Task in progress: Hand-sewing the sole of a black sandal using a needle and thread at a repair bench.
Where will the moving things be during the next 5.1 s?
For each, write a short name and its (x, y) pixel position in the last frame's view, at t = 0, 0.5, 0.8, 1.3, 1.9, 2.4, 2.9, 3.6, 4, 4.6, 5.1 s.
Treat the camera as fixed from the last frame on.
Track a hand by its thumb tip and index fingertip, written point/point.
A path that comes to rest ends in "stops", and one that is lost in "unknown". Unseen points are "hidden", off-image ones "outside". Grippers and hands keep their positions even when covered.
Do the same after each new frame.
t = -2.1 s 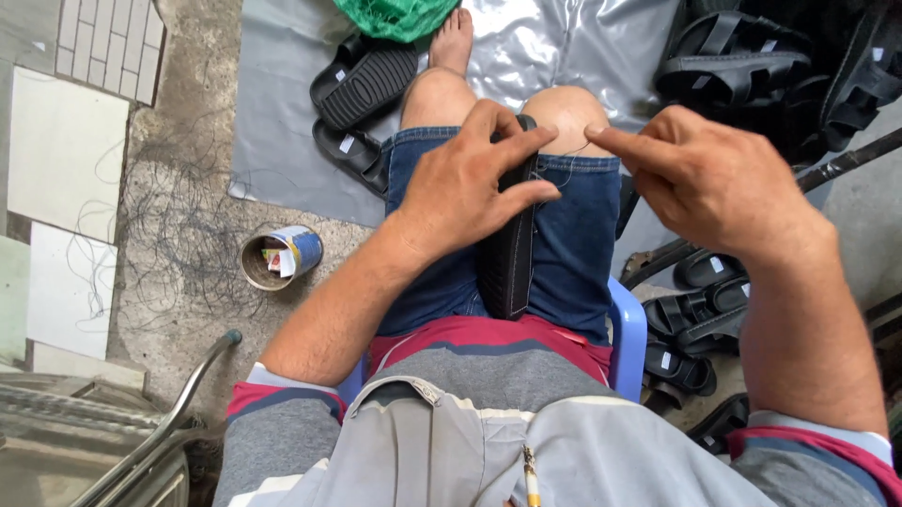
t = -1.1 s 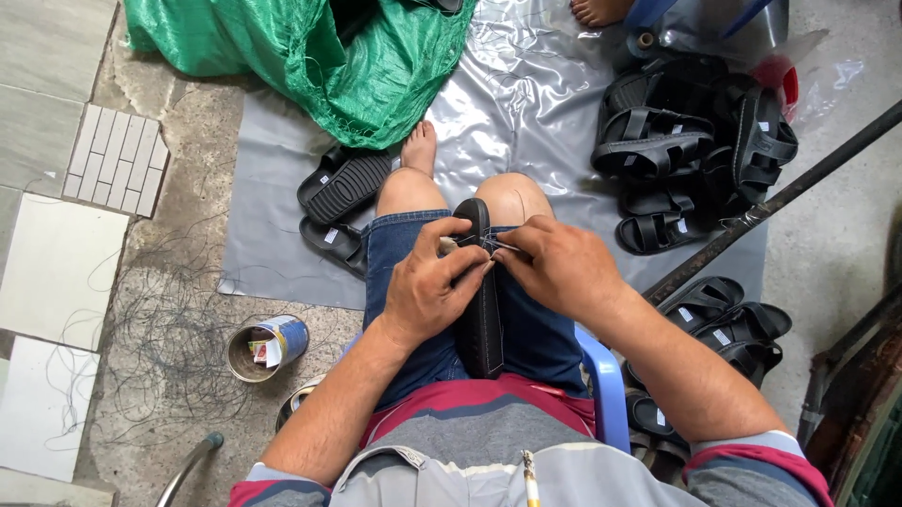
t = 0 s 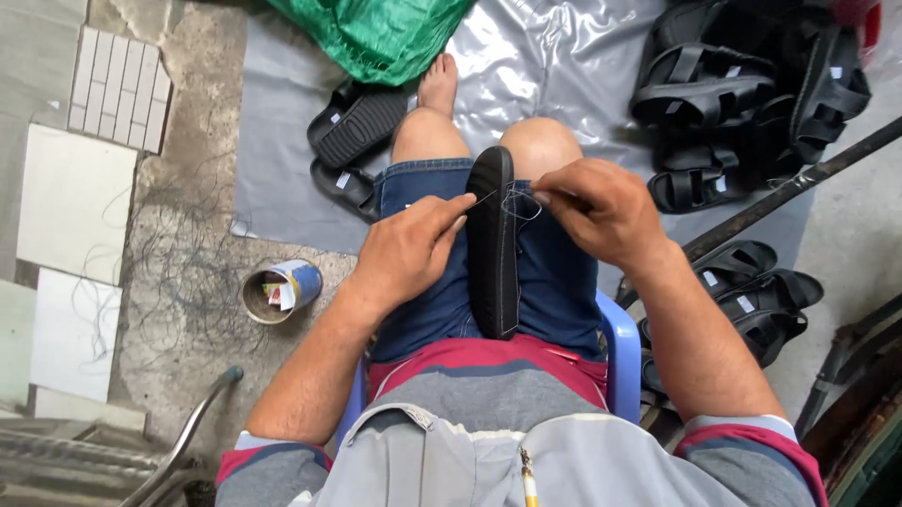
black sandal with stitched sole: (493, 242) (493, 242) (490, 246) (490, 244) (481, 244) (475, 242) (476, 240) (486, 240) stops
stitching awl: (575, 204) (553, 190) (553, 191) (554, 224) (566, 229) (515, 203) (516, 198) (524, 194) hidden hidden hidden
small white thread bobbin: (410, 207) (438, 231) (435, 232) (432, 234) (412, 212) (395, 193) (424, 201) (461, 212) (456, 208) hidden hidden
thin sewing thread: (519, 204) (476, 210) (511, 183) (505, 200) (503, 222) (498, 218) (505, 218) (517, 215) (487, 199) (479, 200) (506, 201)
left hand: (460, 221)/(472, 199) (390, 269)/(423, 275) (481, 221)/(486, 182) (502, 251)/(484, 192) (448, 250)/(447, 226) (466, 234)/(463, 177) (476, 228)/(474, 171) (501, 228)/(500, 174) (499, 226)/(491, 166) (448, 229)/(457, 222) (473, 219)/(497, 177)
right hand: (537, 192)/(534, 186) (515, 178)/(514, 173) (514, 175)/(512, 172) (524, 211)/(519, 205) (528, 231)/(519, 221) (539, 208)/(494, 195) (541, 198)/(495, 190) (522, 188)/(522, 186) (519, 184)/(515, 185) (530, 194)/(509, 184) (527, 198)/(506, 185)

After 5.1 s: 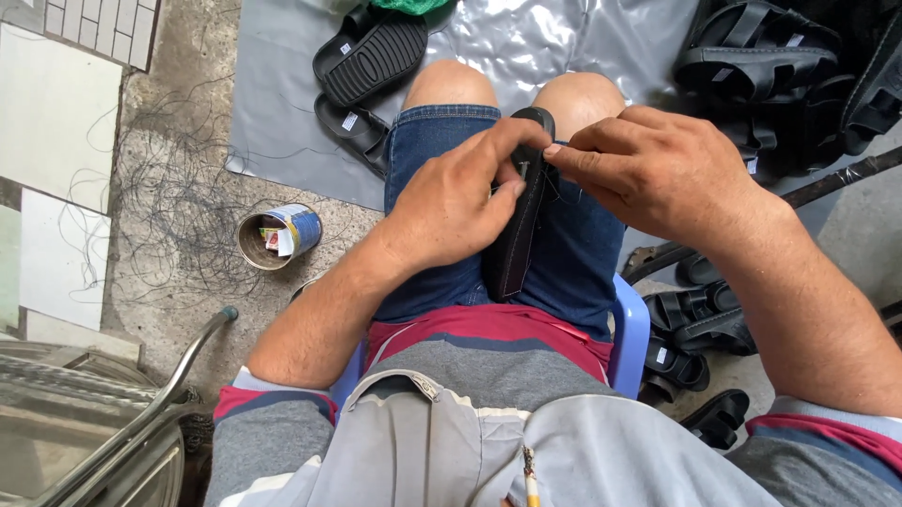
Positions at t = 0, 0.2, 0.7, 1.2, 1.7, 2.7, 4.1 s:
black sandal with stitched sole: (521, 206) (519, 205) (516, 225) (517, 208) (516, 207) (516, 207) (523, 211)
stitching awl: hidden hidden (624, 163) (572, 182) (642, 121) (620, 123) (566, 172)
small white thread bobbin: hidden hidden hidden (487, 180) hidden hidden (487, 146)
thin sewing thread: (550, 173) (562, 174) (589, 177) (544, 174) (566, 118) hidden (524, 168)
left hand: (508, 189)/(543, 143) (500, 185)/(562, 134) (561, 173)/(562, 161) (530, 207)/(534, 198) (501, 188)/(507, 136) (498, 179)/(524, 140) (531, 203)/(540, 135)
right hand: (570, 169)/(549, 152) (580, 178)/(557, 154) (650, 169)/(611, 126) (550, 191)/(557, 186) (600, 106)/(592, 114) (608, 75)/(613, 90) (598, 173)/(562, 163)

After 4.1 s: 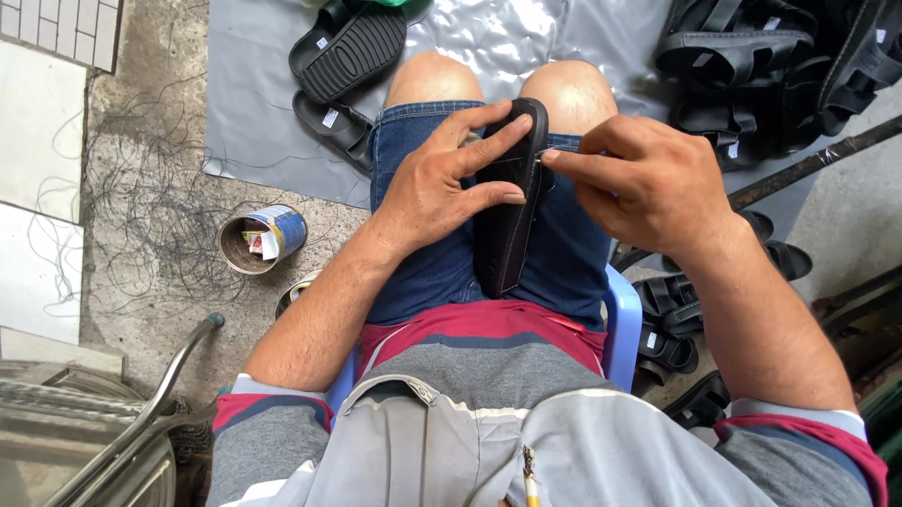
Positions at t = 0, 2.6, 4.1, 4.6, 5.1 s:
black sandal with stitched sole: (510, 204) (527, 171) (505, 190) stops
stitching awl: (552, 163) hidden (546, 147) (585, 126) (630, 102)
small white thread bobbin: (471, 139) (198, 269) (445, 152) hidden hidden
thin sewing thread: (510, 161) (533, 126) (502, 140) (541, 129) (582, 117)
left hand: (518, 196)/(525, 126) (230, 255)/(236, 250) (484, 141)/(480, 109) (486, 171)/(545, 112) (478, 158)/(536, 104)
right hand: (585, 162)/(549, 154) (586, 148)/(576, 96) (549, 161)/(536, 129) (557, 184)/(529, 137) (687, 138)/(644, 93)

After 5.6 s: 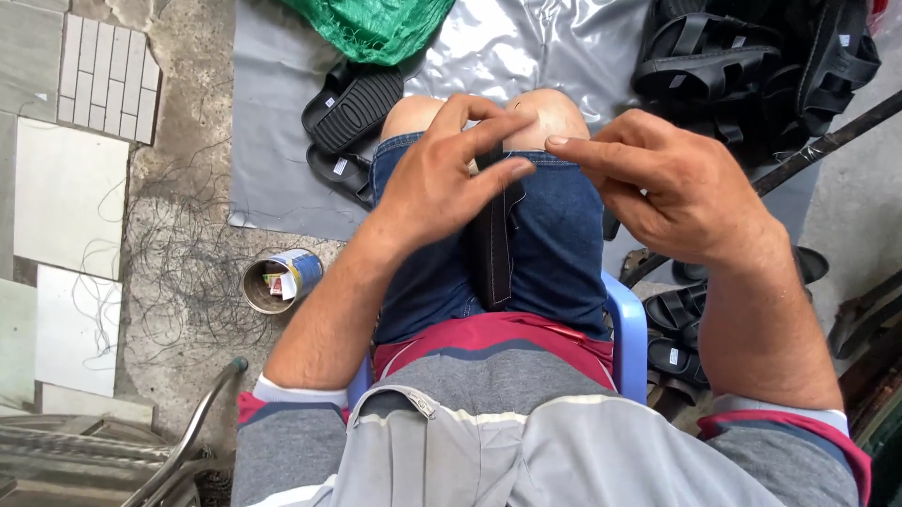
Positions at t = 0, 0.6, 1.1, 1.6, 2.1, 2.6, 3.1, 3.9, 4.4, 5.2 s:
black sandal with stitched sole: (493, 228) (491, 217) (494, 224) (494, 224) (494, 230) (495, 227) (493, 220) (493, 216) (493, 218) (496, 206)
stitching awl: (578, 144) (570, 165) hidden hidden hidden (580, 191) (557, 198) (555, 218) (561, 188) hidden
small white thread bobbin: hidden hidden hidden hidden (390, 147) (421, 187) (443, 214) (440, 207) (403, 192) (345, 168)
thin sewing thread: (532, 147) (512, 153) (500, 161) (509, 173) (510, 181) (511, 189) (513, 169) (480, 183) (513, 176) hidden
left hand: (526, 169)/(531, 119) (485, 143)/(483, 157) (484, 142)/(483, 145) (455, 197)/(470, 179) (340, 146)/(382, 143) (483, 215)/(477, 162) (487, 216)/(480, 163) (486, 205)/(479, 156) (474, 186)/(486, 157) (426, 175)/(424, 147)
right hand: (605, 173)/(556, 147) (565, 159)/(538, 162) (522, 167)/(517, 154) (489, 252)/(483, 245) (483, 242)/(483, 244) (537, 189)/(532, 187) (517, 209)/(529, 166) (519, 209)/(520, 202) (534, 198)/(520, 192) (553, 333)/(558, 317)

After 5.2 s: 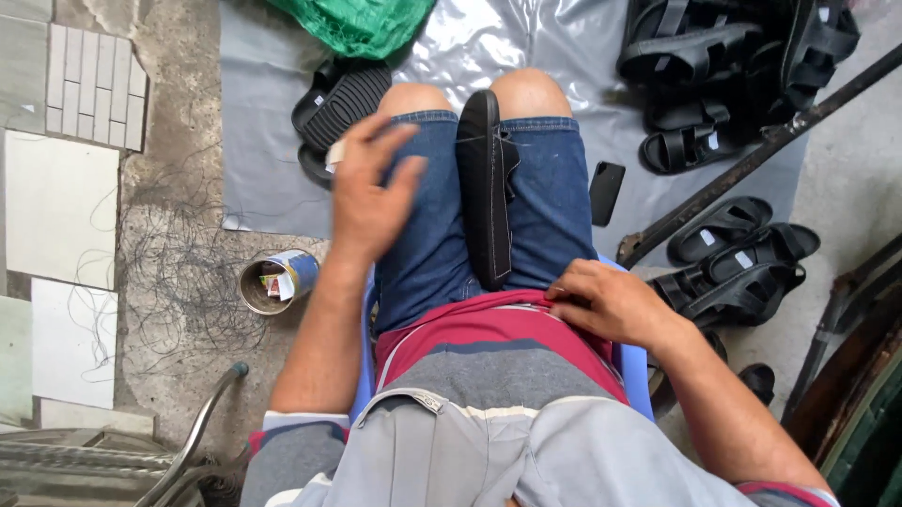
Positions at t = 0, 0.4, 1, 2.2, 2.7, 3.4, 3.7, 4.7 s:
black sandal with stitched sole: (486, 187) (490, 216) (475, 193) (475, 193) (475, 193) (516, 191) (542, 188) (555, 170)
red thread snips: hidden hidden (545, 203) (495, 132) (508, 132) (608, 156) (629, 150) (637, 149)
small white thread bobbin: (335, 155) (459, 95) hidden hidden hidden hidden (503, 129) (537, 133)
thin sewing thread: hidden hidden (448, 129) (442, 114) (484, 120) (540, 128) hidden hidden
left hand: (417, 159)/(413, 131) (515, 147)/(518, 140) (438, 135)/(447, 128) (440, 118)/(453, 128) (412, 78)/(416, 91) (529, 136)/(532, 125) (566, 142)/(574, 135) (591, 147)/(595, 142)
right hand: (549, 311)/(553, 296) (559, 327)/(563, 302) (562, 201)/(549, 186) (484, 138)/(486, 119) (502, 144)/(511, 130) (591, 162)/(607, 135) (612, 157)/(626, 124) (623, 154)/(635, 132)

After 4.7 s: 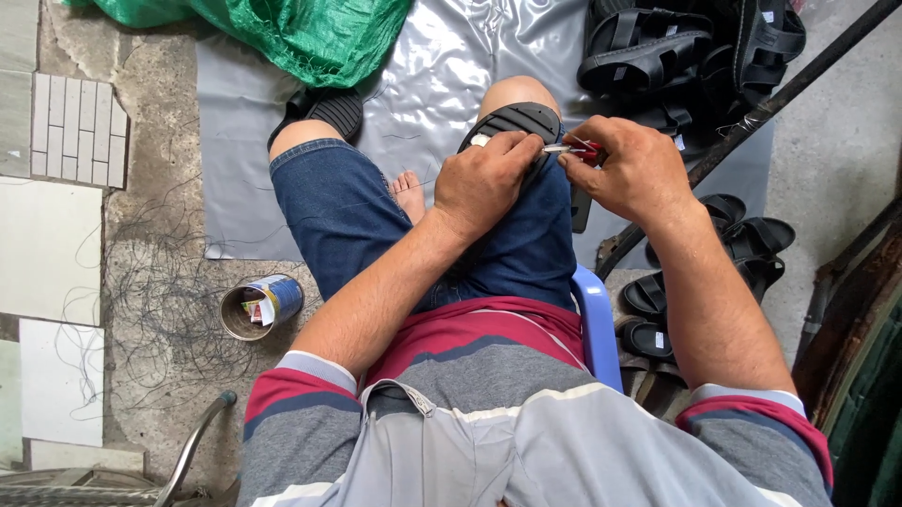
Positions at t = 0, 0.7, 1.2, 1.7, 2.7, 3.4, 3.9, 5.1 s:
black sandal with stitched sole: (505, 176) (513, 162) (413, 133) (430, 133) (749, 278) (726, 287) stops
stitching awl: hidden hidden (493, 252) (521, 246) hidden hidden hidden (476, 245)
red thread snips: (575, 149) (590, 111) (474, 245) (507, 241) (776, 339) (697, 319) (515, 267) (469, 232)
left hand: (532, 151)/(536, 146) (489, 174)/(499, 170) (441, 219)/(434, 211) (430, 244)/(398, 197) (488, 260)/(498, 245) (454, 282)/(457, 268) (422, 284)/(424, 276) (434, 265)/(437, 240)
right hand: (562, 155)/(571, 134) (557, 127)/(568, 99) (457, 255)/(456, 240) (485, 244)/(486, 231) (761, 320)/(759, 330) (676, 307)/(673, 314) (494, 275)/(487, 275) (445, 251)/(443, 245)

